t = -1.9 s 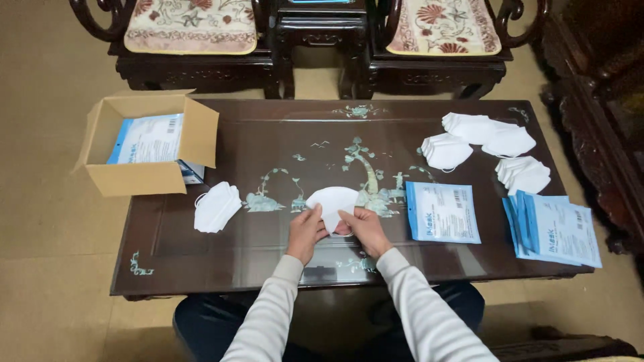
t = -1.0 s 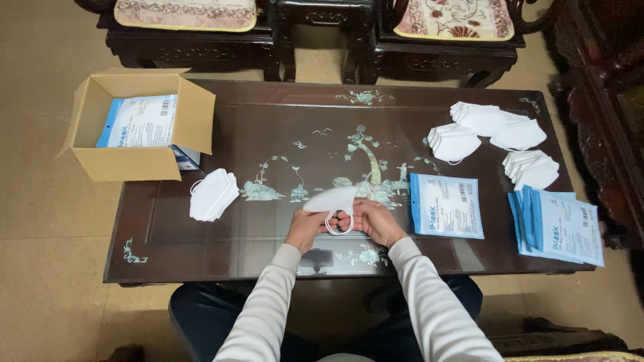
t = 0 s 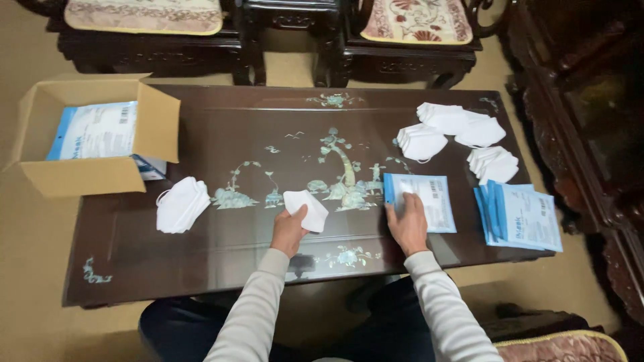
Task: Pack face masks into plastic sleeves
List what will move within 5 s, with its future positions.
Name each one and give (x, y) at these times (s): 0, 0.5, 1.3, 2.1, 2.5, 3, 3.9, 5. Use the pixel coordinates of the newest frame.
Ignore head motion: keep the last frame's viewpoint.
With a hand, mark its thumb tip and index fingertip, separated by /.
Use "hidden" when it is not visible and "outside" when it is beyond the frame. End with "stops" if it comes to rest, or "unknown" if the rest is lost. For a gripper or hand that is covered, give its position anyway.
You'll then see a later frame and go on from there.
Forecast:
white folded face mask: (307, 210) (325, 216) (302, 215) hidden hidden hidden hidden hidden
blue and white plastic mask sleeve: (420, 202) (377, 200) (328, 210) (333, 207) (333, 208) (331, 210) (415, 202) (415, 200)
white folded face mask: hidden hidden hidden hidden hidden hidden (180, 206) (271, 196)
left hand: (309, 203)/(304, 205) (325, 210)/(324, 212) (296, 206)/(293, 213) (323, 212)/(317, 216) (323, 211)/(321, 212) (309, 210)/(304, 210) (250, 209)/(249, 205) (257, 207)/(248, 204)
right hand: (388, 205)/(404, 194) (367, 210)/(369, 209) (322, 209)/(327, 209) (331, 212)/(336, 190) (329, 213)/(332, 191) (323, 216)/(331, 192) (405, 204)/(415, 188) (404, 201)/(417, 187)

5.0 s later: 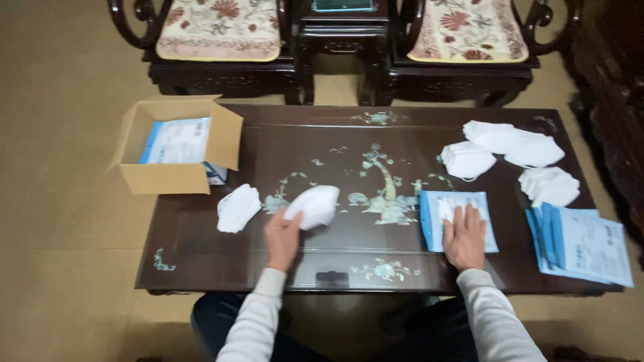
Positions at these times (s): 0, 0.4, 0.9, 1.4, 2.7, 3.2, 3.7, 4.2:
blue and white plastic mask sleeve: (458, 221) (458, 221) (458, 221) (458, 221) (458, 221) (455, 220) (399, 216) (365, 220)
white folded face mask: (313, 206) (351, 209) (353, 208) (358, 202) (348, 220) (349, 222) (369, 227) (336, 223)
left hand: (299, 215)/(291, 212) (337, 214)/(338, 212) (347, 209)/(345, 211) (347, 215)/(348, 220) (348, 214)/(345, 215) (348, 216)/(345, 215) (366, 224)/(365, 224) (331, 221)/(332, 221)
right hand: (444, 220)/(458, 207) (442, 220)/(468, 206) (362, 213)/(365, 221) (358, 215)/(359, 218) (410, 209)/(413, 202) (429, 224)/(436, 221) (389, 223)/(391, 221) (363, 217)/(368, 207)

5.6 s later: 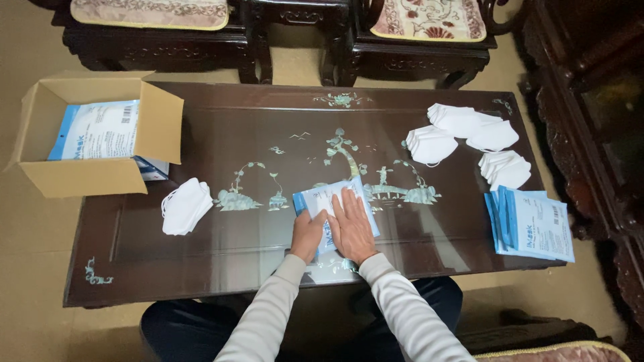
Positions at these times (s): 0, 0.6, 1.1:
blue and white plastic mask sleeve: (336, 212) (353, 214) (426, 209)
left hand: (326, 209)/(319, 212) (270, 215)/(267, 206) (273, 213)/(270, 206)
right hand: (328, 217)/(333, 195) (343, 216)/(351, 197) (419, 212)/(420, 193)

